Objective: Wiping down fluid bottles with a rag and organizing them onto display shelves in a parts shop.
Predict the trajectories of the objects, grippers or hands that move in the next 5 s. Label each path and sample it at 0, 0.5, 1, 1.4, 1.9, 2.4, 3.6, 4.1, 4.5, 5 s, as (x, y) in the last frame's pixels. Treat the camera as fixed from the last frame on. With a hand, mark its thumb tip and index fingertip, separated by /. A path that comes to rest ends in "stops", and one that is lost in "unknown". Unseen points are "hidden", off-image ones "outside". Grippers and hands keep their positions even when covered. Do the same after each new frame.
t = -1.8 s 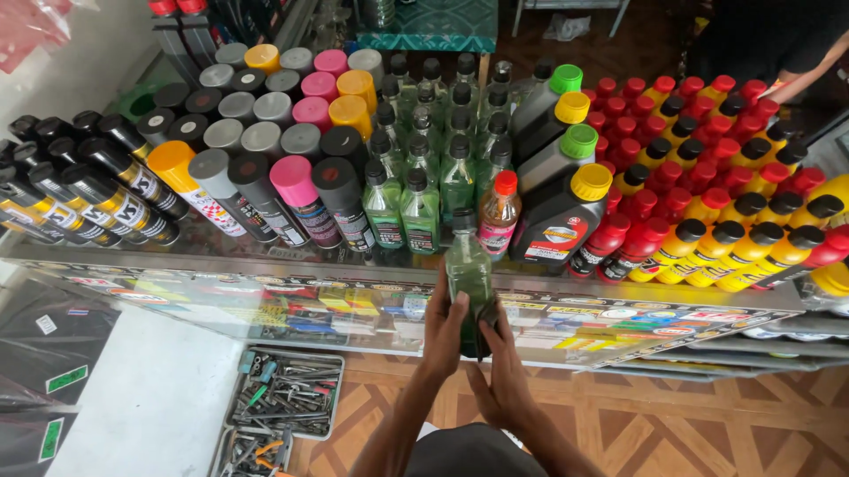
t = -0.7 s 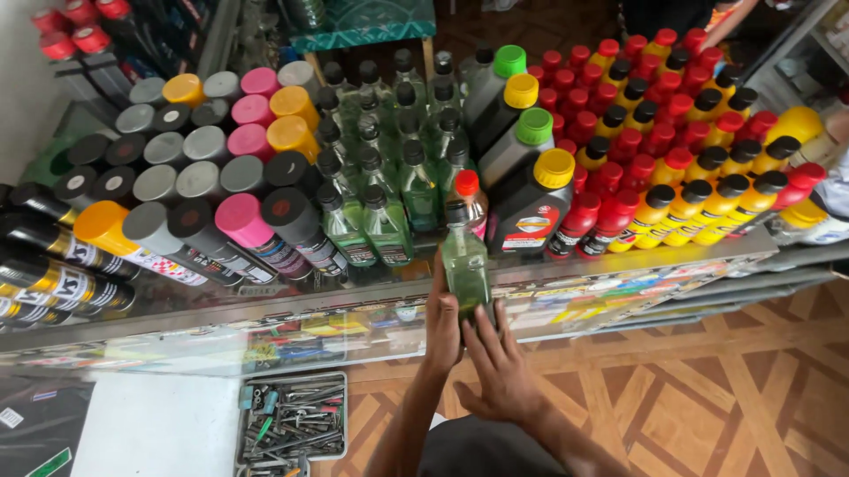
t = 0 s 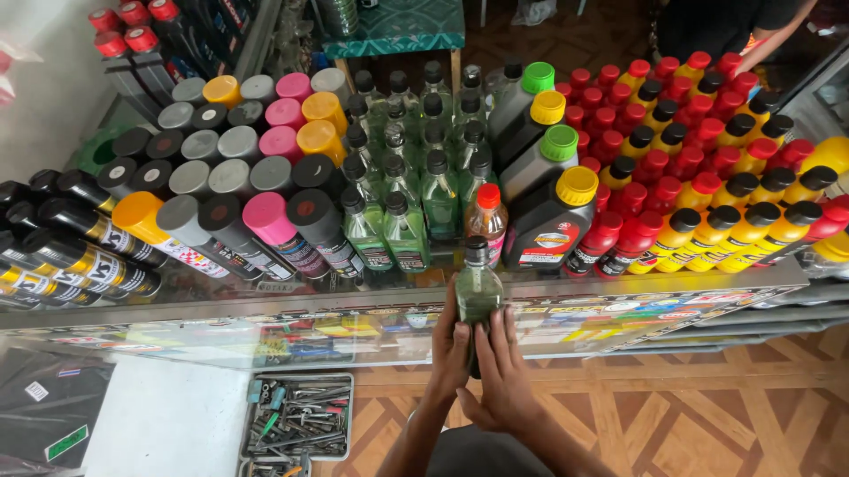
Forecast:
green fluid bottle with black cap: (478, 299) (516, 296) (624, 281) (671, 302) (610, 299) (542, 324) (464, 322) (474, 314) (463, 318) (463, 316)
dark rag: (539, 332) (587, 330) (645, 329) (693, 338) (632, 326) (573, 314) (505, 362) (511, 352) (481, 312) (497, 344)
left hand: (468, 326)/(458, 279) (509, 312)/(502, 269) (593, 299)/(607, 280) (647, 306)/(657, 289) (602, 314)/(593, 269) (533, 335)/(518, 286) (490, 352)/(468, 312) (490, 338)/(457, 286) (469, 338)/(460, 302) (481, 342)/(468, 314)
right hand: (460, 384)/(480, 324) (499, 365)/(552, 304) (593, 380)/(656, 319) (617, 387)/(690, 338) (570, 395)/(607, 334) (529, 358)/(566, 293) (461, 402)/(501, 345) (475, 392)/(516, 337) (462, 384)/(473, 309) (490, 417)/(494, 330)

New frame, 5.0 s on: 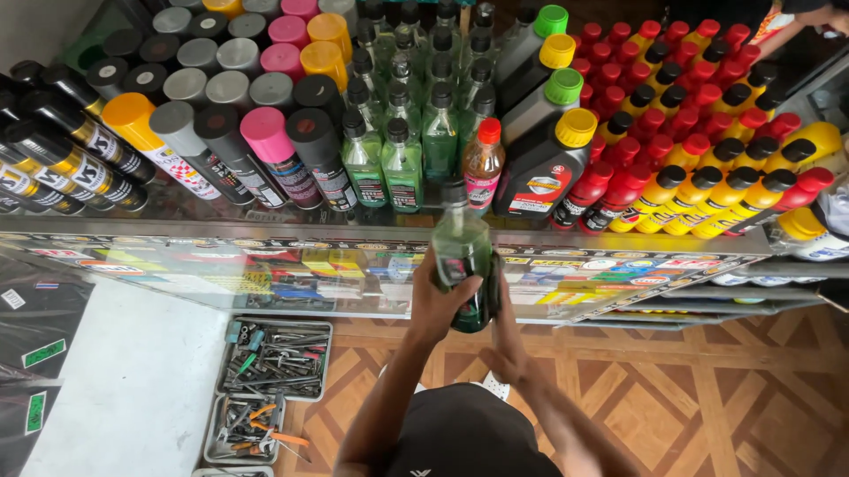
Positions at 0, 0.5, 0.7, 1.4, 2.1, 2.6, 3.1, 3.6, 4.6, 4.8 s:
green fluid bottle with black cap: (463, 257) (456, 241) (464, 241) (479, 243) (462, 247) (457, 245) (483, 237) (472, 247) (475, 253) (456, 244)
dark rag: (494, 285) (480, 262) (486, 218) (500, 246) (489, 283) (482, 265) (512, 284) (499, 233) (500, 244) (479, 230)
left hand: (477, 283)/(467, 256) (466, 262)/(448, 223) (472, 266)/(461, 228) (467, 256)/(463, 227) (484, 270)/(464, 235) (469, 271)/(443, 224) (488, 263)/(478, 217) (470, 269)/(462, 231) (477, 257)/(454, 221) (485, 266)/(446, 223)
right hand: (479, 351)/(491, 273) (461, 326)/(478, 261) (457, 296)/(476, 227) (489, 318)/(502, 231) (471, 349)/(491, 278) (468, 336)/(477, 270) (481, 317)/(502, 274) (462, 316)/(493, 242) (475, 313)/(496, 244) (467, 305)/(482, 236)

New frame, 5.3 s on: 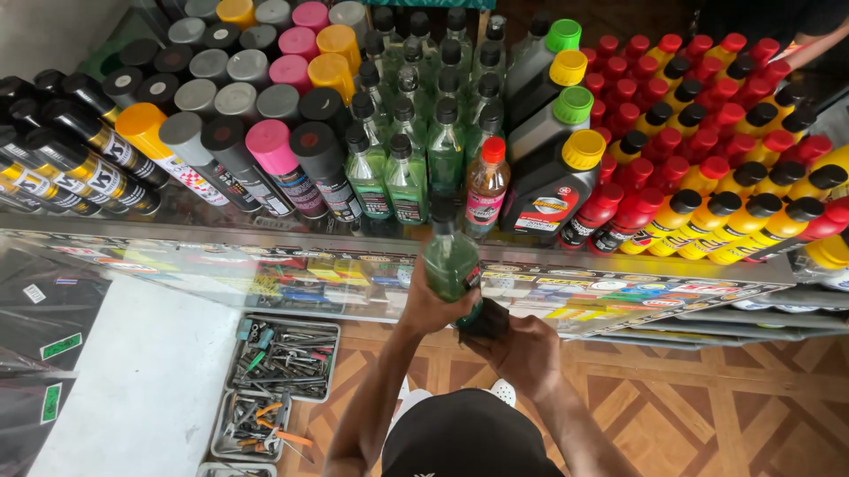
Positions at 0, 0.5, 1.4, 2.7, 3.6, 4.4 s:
green fluid bottle with black cap: (452, 265) (448, 257) (454, 260) (430, 236) (469, 240) (477, 223)
dark rag: (486, 323) (518, 289) (468, 223) (507, 249) (512, 223) hidden
left hand: (474, 295)/(448, 237) (475, 287)/(441, 229) (477, 299)/(442, 249) (450, 259)/(426, 210) (477, 284)/(451, 223) (492, 262)/(448, 219)
right hand: (515, 322)/(478, 303) (521, 319)/(517, 294) (442, 284)/(465, 231) (519, 246)/(507, 236) (495, 256)/(457, 209) (469, 240)/(473, 197)

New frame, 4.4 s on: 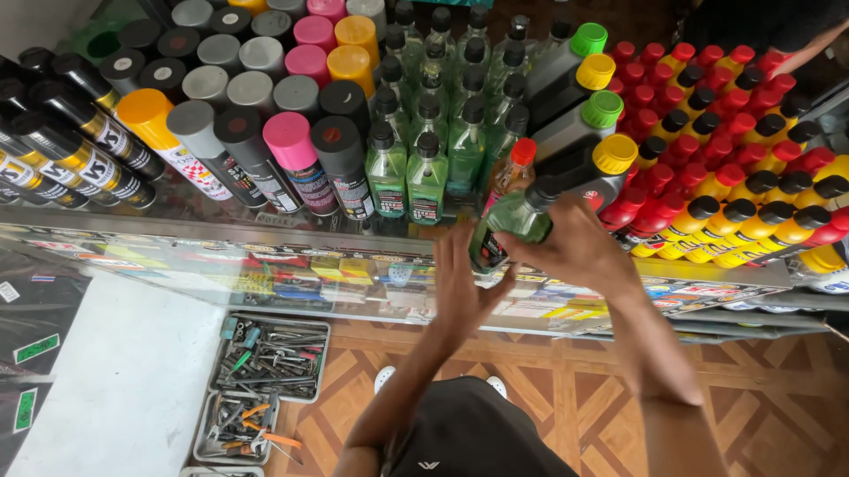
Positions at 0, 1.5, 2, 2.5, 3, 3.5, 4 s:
green fluid bottle with black cap: (511, 225) (471, 179) stops
green fluid bottle with black cap: (466, 146) (466, 146) (466, 146) (466, 146) (470, 113) (481, 79) (520, 97)
dark rag: hidden (513, 190) (510, 185) (526, 144) (507, 154) (521, 107) (604, 66)
left hand: (519, 264)/(478, 220) (466, 184)/(465, 125) (467, 175)/(467, 116) (464, 170)/(461, 116) (478, 172)/(479, 122) (470, 162)/(468, 123) (486, 175)/(478, 66)
right hand: (505, 242)/(509, 198) (483, 169)/(478, 148) (482, 157)/(481, 131) (521, 100)/(500, 73) (486, 128)/(472, 100) (510, 62)/(491, 33) (576, 77)/(536, 30)

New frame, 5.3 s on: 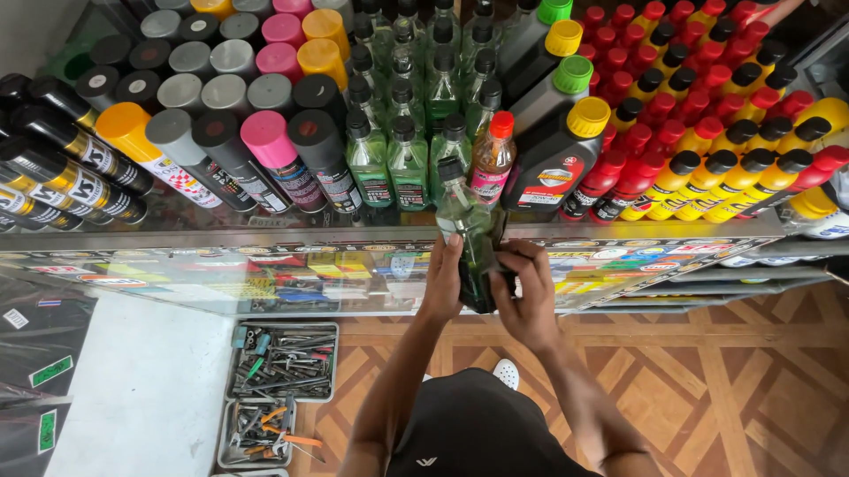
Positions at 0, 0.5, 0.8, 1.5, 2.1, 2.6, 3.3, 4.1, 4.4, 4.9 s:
green fluid bottle with black cap: (466, 236) (464, 242) (472, 251) (465, 252) (487, 255) (491, 254) (501, 263) (501, 269) (460, 254) (455, 244)
dark rag: (500, 258) (535, 249) (473, 228) (476, 239) (498, 216) (518, 233) (526, 259) (518, 231) (489, 299) (485, 253)
left hand: (460, 226)/(450, 216) (454, 244)/(460, 216) (468, 245)/(475, 228) (456, 240)/(473, 236) (488, 241)/(490, 232) (506, 255)/(505, 246) (495, 261)/(484, 237) (487, 264)/(486, 248) (462, 262)/(448, 226) (464, 257)/(455, 230)
right hand: (497, 273)/(497, 254) (546, 242)/(544, 235) (491, 274)/(491, 233) (463, 325)/(479, 255) (484, 295)/(504, 222) (490, 314)/(512, 240) (513, 309)/(519, 220) (488, 319)/(514, 239) (463, 354)/(491, 293) (456, 318)/(477, 255)

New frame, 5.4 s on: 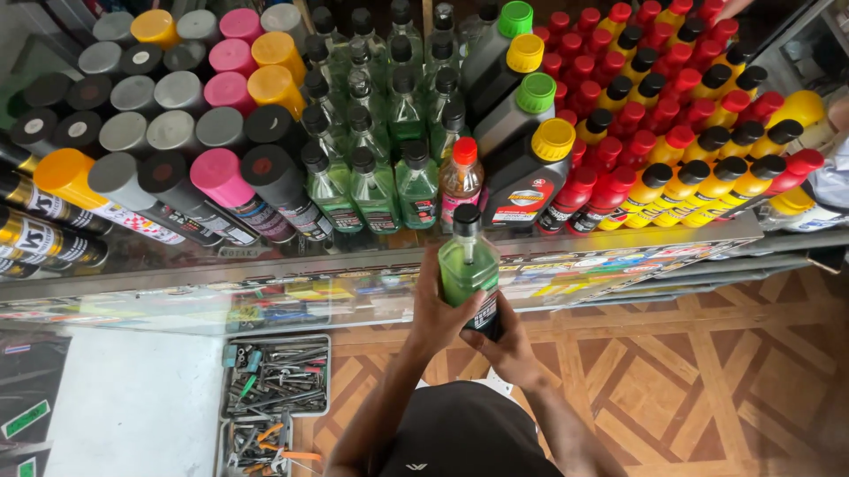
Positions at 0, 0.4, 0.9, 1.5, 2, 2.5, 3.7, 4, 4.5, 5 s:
green fluid bottle with black cap: (470, 274) (487, 272) (449, 304) (462, 277) (428, 307) (418, 324) (494, 317) (504, 302) (464, 289) (457, 287)
dark rag: (494, 325) (513, 288) (496, 329) (498, 321) (454, 301) (443, 314) (520, 293) (525, 272) (492, 273) hidden
left hand: (479, 295)/(459, 243) (492, 291)/(474, 250) (438, 314)/(437, 290) (451, 289)/(453, 262) (420, 318)/(430, 293) (407, 330)/(419, 303) (482, 322)/(476, 294) (494, 312)/(495, 285) (469, 305)/(455, 269) (462, 311)/(440, 265)
right hand: (466, 337)/(475, 291) (500, 344)/(504, 259) (501, 390)/(486, 312) (496, 380)/(501, 306) (440, 381)/(454, 311) (430, 395)/(442, 324) (514, 385)/(523, 306) (509, 375)/(527, 297) (474, 356)/(492, 285) (461, 352)/(481, 282)

